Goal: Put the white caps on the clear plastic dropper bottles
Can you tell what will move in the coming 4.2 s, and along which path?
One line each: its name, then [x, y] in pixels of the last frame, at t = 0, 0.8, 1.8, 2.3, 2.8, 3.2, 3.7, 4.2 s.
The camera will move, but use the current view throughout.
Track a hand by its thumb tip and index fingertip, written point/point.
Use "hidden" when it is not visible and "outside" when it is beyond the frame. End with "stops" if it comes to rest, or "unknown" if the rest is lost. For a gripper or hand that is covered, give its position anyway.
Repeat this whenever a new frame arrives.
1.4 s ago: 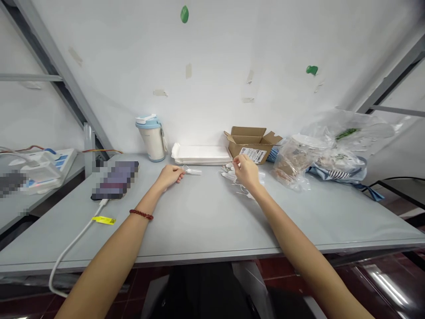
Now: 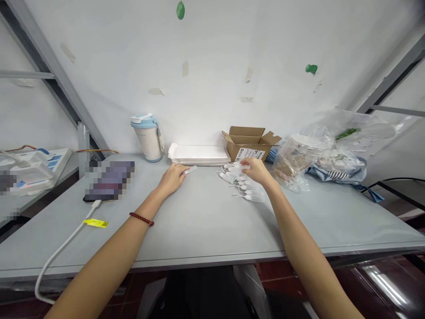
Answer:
clear dropper bottle with white cap: hidden [213, 171] [211, 173] [211, 176] [212, 178] [214, 177] [200, 171] [192, 173]
left hand: [186, 173]/[192, 169] [204, 173]/[203, 179] [205, 171]/[202, 177] [206, 176]/[203, 180] [208, 179]/[205, 182] [210, 177]/[209, 183] [198, 173]/[194, 178] [185, 177]/[179, 182]
right hand: [244, 170]/[239, 165] [218, 169]/[215, 169] [216, 170]/[212, 172] [215, 174]/[211, 176] [215, 176]/[212, 178] [216, 173]/[215, 178] [233, 160]/[231, 163] [245, 166]/[240, 158]

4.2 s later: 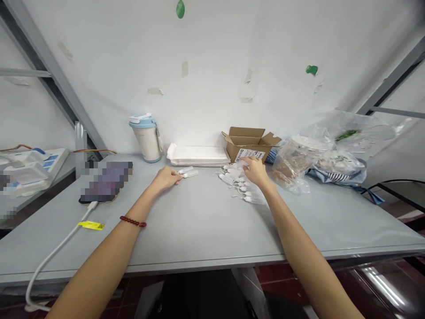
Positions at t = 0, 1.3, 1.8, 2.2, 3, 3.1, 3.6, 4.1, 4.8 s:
clear dropper bottle with white cap: hidden [215, 167] [213, 169] [211, 171] [209, 170] [210, 171] [208, 172] [206, 175] [207, 170]
left hand: [184, 177]/[178, 182] [199, 171]/[202, 172] [202, 170]/[202, 177] [201, 167]/[197, 178] [200, 166]/[197, 175] [200, 166]/[197, 176] [200, 166]/[194, 177] [200, 168]/[197, 176] [201, 165]/[199, 173]
right hand: [245, 167]/[239, 159] [222, 168]/[219, 165] [220, 169]/[217, 166] [216, 171]/[214, 168] [216, 170]/[214, 168] [216, 170]/[214, 169] [216, 172]/[213, 170] [213, 175]/[211, 174] [214, 172]/[212, 170]

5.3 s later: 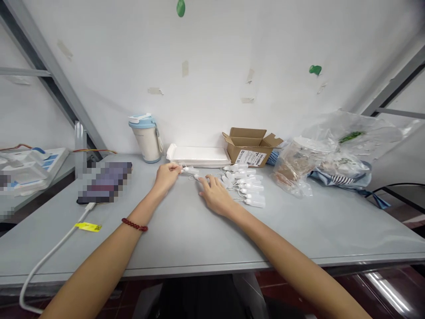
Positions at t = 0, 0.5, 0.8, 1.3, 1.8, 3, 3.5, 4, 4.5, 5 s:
clear dropper bottle with white cap: [199, 177] [196, 179] [193, 178] [187, 176] [189, 175] hidden hidden hidden hidden hidden
left hand: [183, 166]/[182, 171] [180, 173]/[177, 182] [183, 171]/[177, 170] [183, 177]/[184, 173] [187, 178]/[189, 171] [204, 177]/[204, 181] [204, 177]/[205, 179] [205, 182]/[204, 185] [206, 184]/[205, 188] [206, 180]/[203, 185]
right hand: [202, 193]/[199, 179] [199, 192]/[198, 186] [199, 192]/[194, 185] [220, 179]/[215, 177] [218, 185]/[219, 182] [215, 168]/[222, 182] [215, 168]/[223, 182] [214, 171]/[221, 184] stops

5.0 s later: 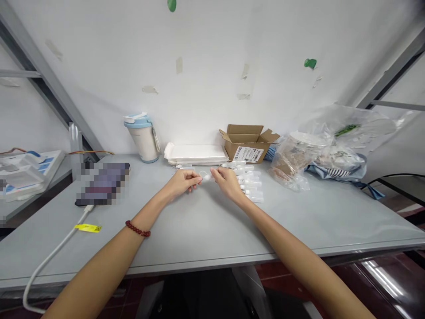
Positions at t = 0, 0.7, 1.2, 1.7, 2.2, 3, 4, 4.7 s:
clear dropper bottle with white cap: [208, 177] [185, 173] [186, 174] hidden hidden hidden hidden hidden
clear dropper bottle with white cap: hidden hidden [220, 176] [209, 175] [206, 175] [206, 174] [204, 177] [200, 169]
left hand: [204, 178]/[202, 183] [177, 165]/[177, 167] [178, 162]/[179, 165] [199, 173]/[199, 175] [200, 169]/[198, 179] [199, 169]/[199, 175] [201, 172]/[198, 181] [192, 165]/[189, 172]
right hand: [212, 168]/[218, 181] [223, 174]/[223, 173] [221, 179]/[221, 175] [209, 174]/[207, 177] [208, 174]/[206, 179] [208, 173]/[205, 178] [205, 176]/[206, 183] [214, 168]/[216, 174]

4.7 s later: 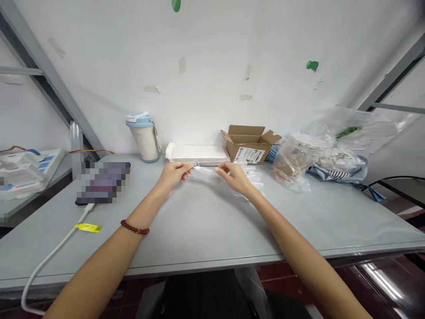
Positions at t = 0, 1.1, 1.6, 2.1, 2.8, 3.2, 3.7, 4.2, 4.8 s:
clear dropper bottle with white cap: [202, 169] [189, 169] hidden hidden hidden hidden hidden hidden hidden
clear dropper bottle with white cap: hidden [224, 172] [212, 170] [210, 171] [208, 174] [208, 175] stops
left hand: [193, 165]/[191, 172] [187, 166]/[187, 167] [197, 163]/[199, 171] [201, 168]/[199, 175] [200, 166]/[201, 174] [200, 167]/[201, 174] [201, 168]/[201, 176] [203, 170]/[202, 178] [205, 172]/[202, 183]
right hand: [216, 169]/[218, 175] [223, 175]/[221, 173] [215, 177]/[210, 176] [214, 178]/[210, 172] [211, 180]/[208, 175] [210, 180]/[207, 176] [210, 181]/[207, 177] [209, 183]/[208, 180] [209, 184]/[208, 182]

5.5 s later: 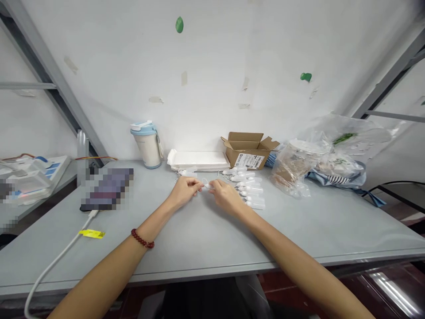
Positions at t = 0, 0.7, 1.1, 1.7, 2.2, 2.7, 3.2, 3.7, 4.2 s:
clear dropper bottle with white cap: [208, 186] [192, 183] [189, 185] hidden hidden hidden hidden hidden hidden
clear dropper bottle with white cap: hidden hidden hidden [220, 175] [214, 177] [205, 178] [206, 178] [206, 180] [205, 182]
left hand: [207, 184]/[203, 191] [185, 184]/[181, 189] [181, 184]/[175, 190] [193, 183]/[188, 188] [199, 175]/[198, 179] [200, 175]/[198, 181] [199, 174]/[198, 179] [200, 177]/[197, 184] [202, 181]/[198, 189]
right hand: [211, 190]/[209, 188] [227, 178]/[224, 171] [232, 178]/[226, 174] [232, 178]/[223, 174] [217, 179]/[213, 174] [212, 182]/[208, 177] [212, 181]/[207, 177] [213, 182]/[207, 180] [216, 189]/[205, 183]

